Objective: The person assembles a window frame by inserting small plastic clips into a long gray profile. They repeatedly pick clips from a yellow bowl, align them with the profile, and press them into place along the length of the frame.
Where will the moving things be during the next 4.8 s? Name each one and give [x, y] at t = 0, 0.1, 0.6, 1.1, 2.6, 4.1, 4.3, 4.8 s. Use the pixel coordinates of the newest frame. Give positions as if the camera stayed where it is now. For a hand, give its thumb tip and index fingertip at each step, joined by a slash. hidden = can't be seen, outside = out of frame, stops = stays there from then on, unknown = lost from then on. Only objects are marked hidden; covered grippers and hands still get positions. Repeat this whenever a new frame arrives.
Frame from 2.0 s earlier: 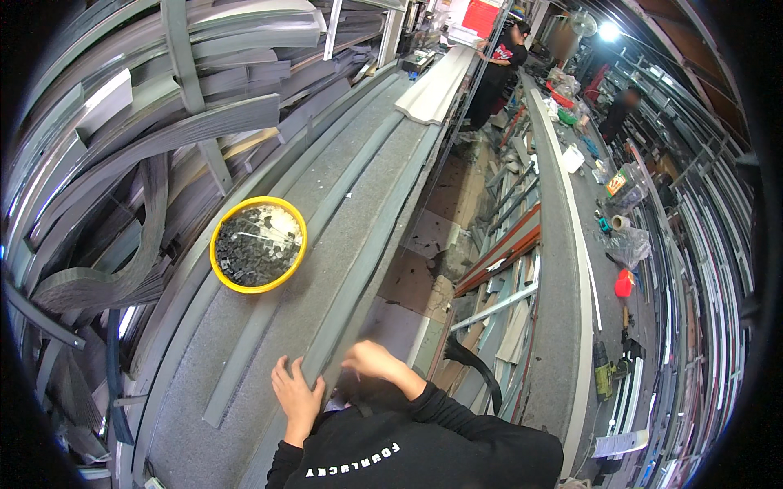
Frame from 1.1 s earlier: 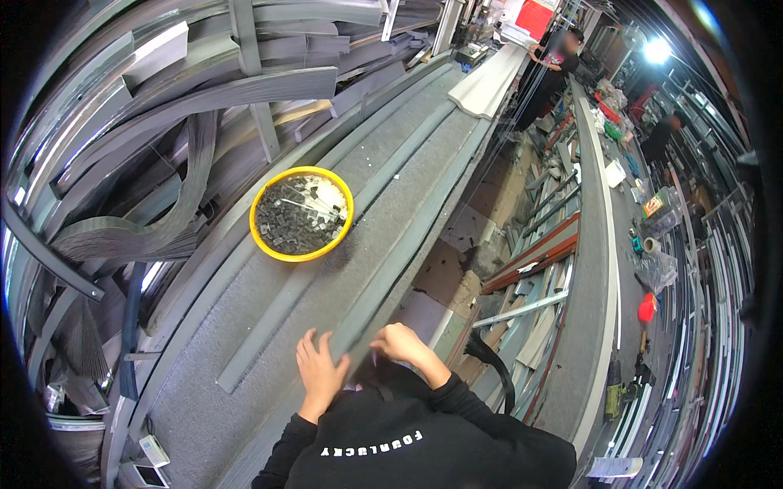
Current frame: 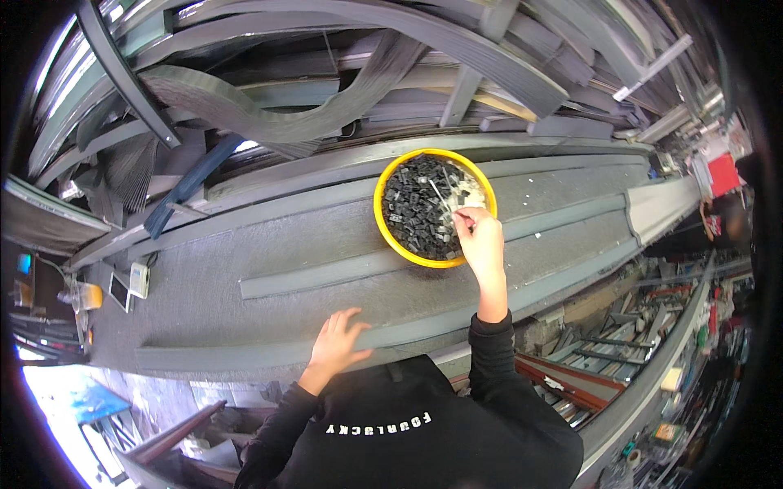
long metal needle: [440, 197] [438, 194] [453, 187] [433, 260] [164, 368] [162, 338] [158, 331] hidden
left hand: [369, 349]/[366, 327] [369, 347]/[365, 328] [351, 332]/[351, 322] [262, 369]/[249, 340] [164, 350]/[157, 342] [148, 334]/[151, 334] [146, 333]/[148, 329] [253, 341]/[256, 332]
right hand: [456, 218]/[460, 214] [450, 211]/[454, 207] [458, 203]/[461, 201] [424, 274]/[428, 272] [171, 380]/[176, 381] [164, 360]/[171, 365] [173, 360]/[187, 363] [569, 336]/[567, 331]

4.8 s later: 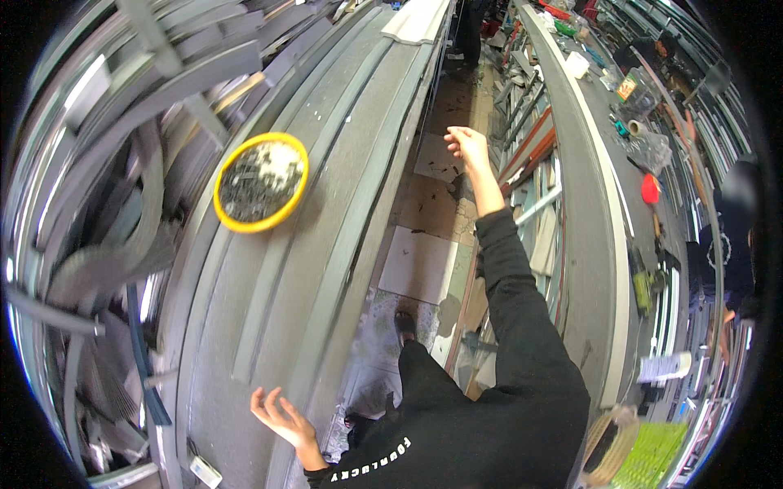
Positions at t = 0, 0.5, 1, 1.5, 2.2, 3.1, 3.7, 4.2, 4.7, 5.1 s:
small black plastic clip: hidden hidden hidden hidden hidden hidden hidden hidden [311, 168] [329, 175]
thin gray cord: hidden [444, 60] [463, 62] [391, 352] [343, 387] [305, 357] [326, 190] [326, 184] hidden hidden
left hand: [281, 400]/[277, 393] [305, 338]/[302, 336] [318, 330]/[321, 328] [382, 383]/[386, 372] outside [297, 358]/[303, 364] [288, 204]/[283, 200] [294, 201]/[288, 199] [288, 179]/[282, 176] [271, 157]/[263, 153]
right hand: [448, 129]/[445, 130] [438, 75]/[441, 75] [454, 87]/[459, 90] [382, 387]/[382, 397] [347, 366]/[350, 377] [306, 361]/[300, 351] [332, 183]/[324, 186] [331, 173]/[327, 173] [321, 166]/[317, 168] [332, 163]/[327, 165]

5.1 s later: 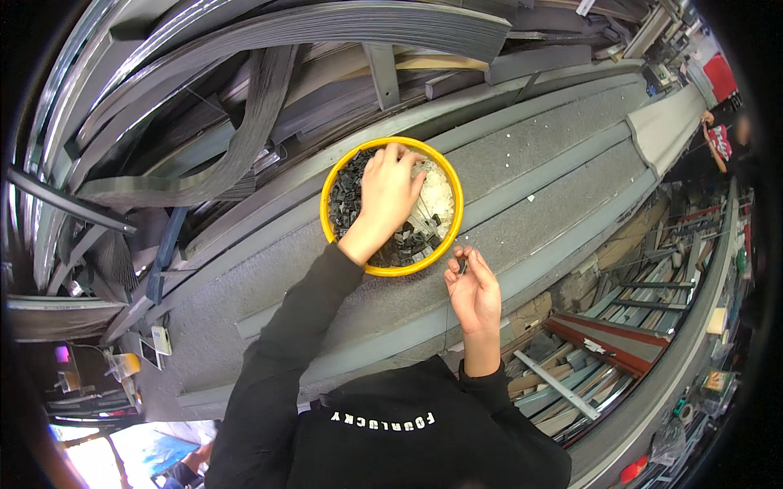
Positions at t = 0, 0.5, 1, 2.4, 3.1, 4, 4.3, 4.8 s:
long metal needle: hidden hidden hidden [187, 390] [187, 390] [187, 390] [187, 390] [206, 404]
small black plastic clip: [461, 263] [475, 280] hidden hidden [195, 407] [215, 414] stops
small white plastic clip: hidden hidden [231, 350] [205, 361] stops
left hand: [424, 178]/[420, 165] [424, 171]/[417, 164] [238, 343]/[232, 343] [204, 375]/[208, 367] [195, 409]/[204, 403] [207, 408]/[205, 402] [204, 413]/[206, 408] [215, 420]/[218, 419]
right hand: [474, 254]/[468, 251] [486, 269]/[479, 266] [345, 328]/[346, 331] [211, 390]/[213, 389] [195, 415]/[195, 413] [207, 404]/[211, 408] [214, 411]/[218, 413] [214, 416]/[217, 415]

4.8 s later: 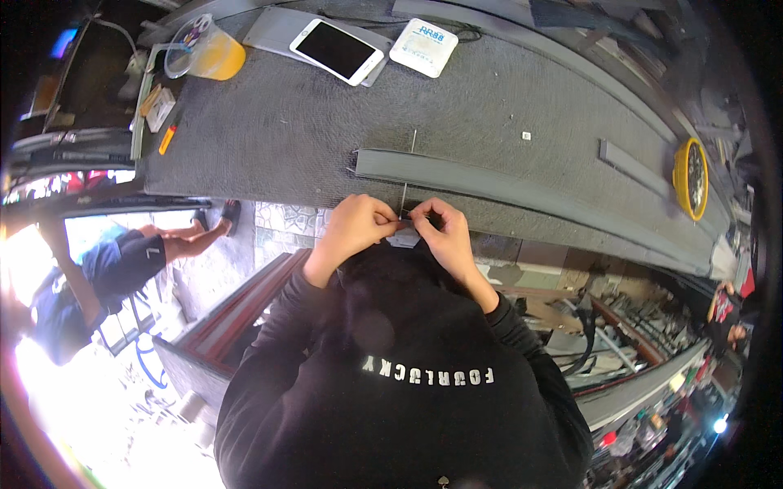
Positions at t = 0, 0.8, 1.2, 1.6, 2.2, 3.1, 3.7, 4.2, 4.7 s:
small black plastic clip: [434, 220] [427, 235] stops
right hand: [416, 218]/[417, 218] [412, 229]/[417, 227] stops

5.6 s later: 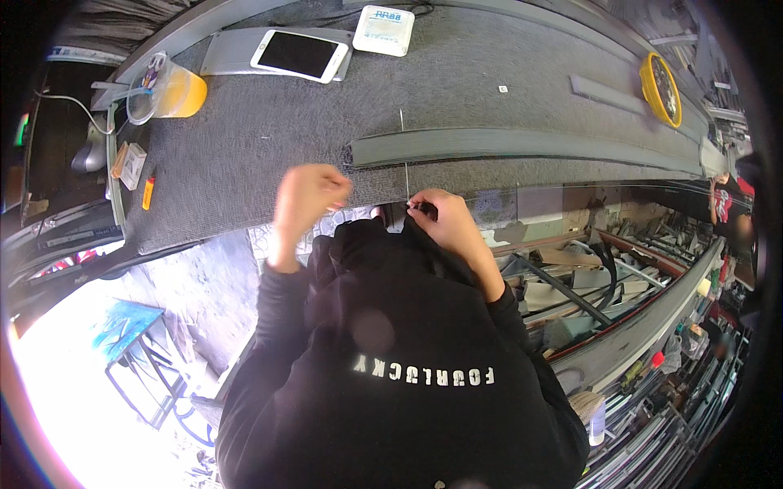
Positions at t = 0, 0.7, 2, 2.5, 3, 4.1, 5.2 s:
long metal needle: [406, 171] [397, 107] [362, 99] hidden hidden hidden hidden
thin gray cord: [410, 204] [403, 167] [555, 113] [519, 99] [490, 89] [516, 96] [512, 99]
left hand: [345, 186]/[344, 184] [398, 121]/[384, 125] [362, 125]/[356, 122] [405, 63]/[401, 67] [494, 103]/[488, 103] [493, 102]/[486, 94] [500, 87]/[498, 93]
right hand: [413, 209]/[415, 204] [404, 170]/[405, 171] unknown

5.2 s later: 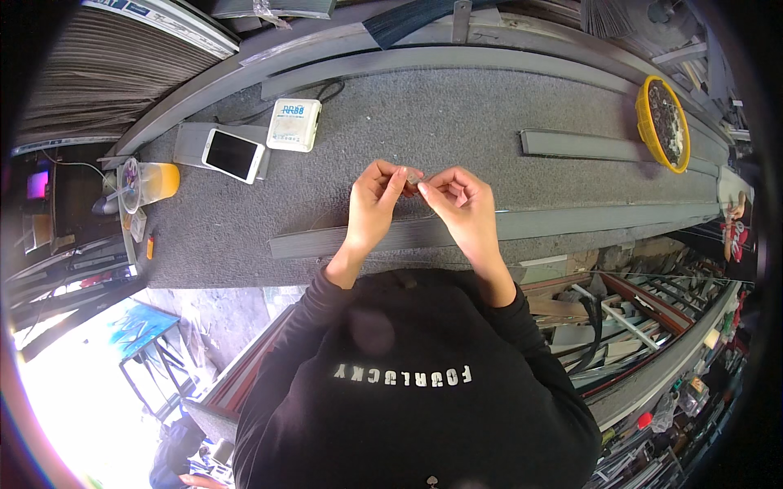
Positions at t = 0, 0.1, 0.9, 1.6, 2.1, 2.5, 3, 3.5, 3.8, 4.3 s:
small white plastic clip: [410, 182] [411, 182] [413, 187] [415, 188] [418, 199] [406, 195] [327, 223] [321, 225] [317, 226] [311, 228]
thin gray cord: [417, 185] [417, 185] [416, 187] [416, 189] [414, 199] [407, 195] [414, 208] [414, 206] [407, 212] [403, 204]
left hand: [404, 172]/[407, 176] [402, 172]/[404, 178] [405, 175]/[402, 175] [410, 182]/[405, 176] [410, 190]/[417, 193] [399, 184]/[401, 181] [418, 208]/[417, 201] [389, 218]/[403, 208] [385, 229]/[401, 216] [383, 204]/[401, 206]
right hand: [423, 189]/[427, 189] [418, 192]/[425, 192] [417, 192]/[427, 196] [416, 190]/[423, 186] [418, 201]/[423, 193] [412, 205]/[411, 196] [419, 203]/[420, 207] [421, 186]/[417, 202] [411, 206]/[413, 222] [411, 209]/[413, 208]

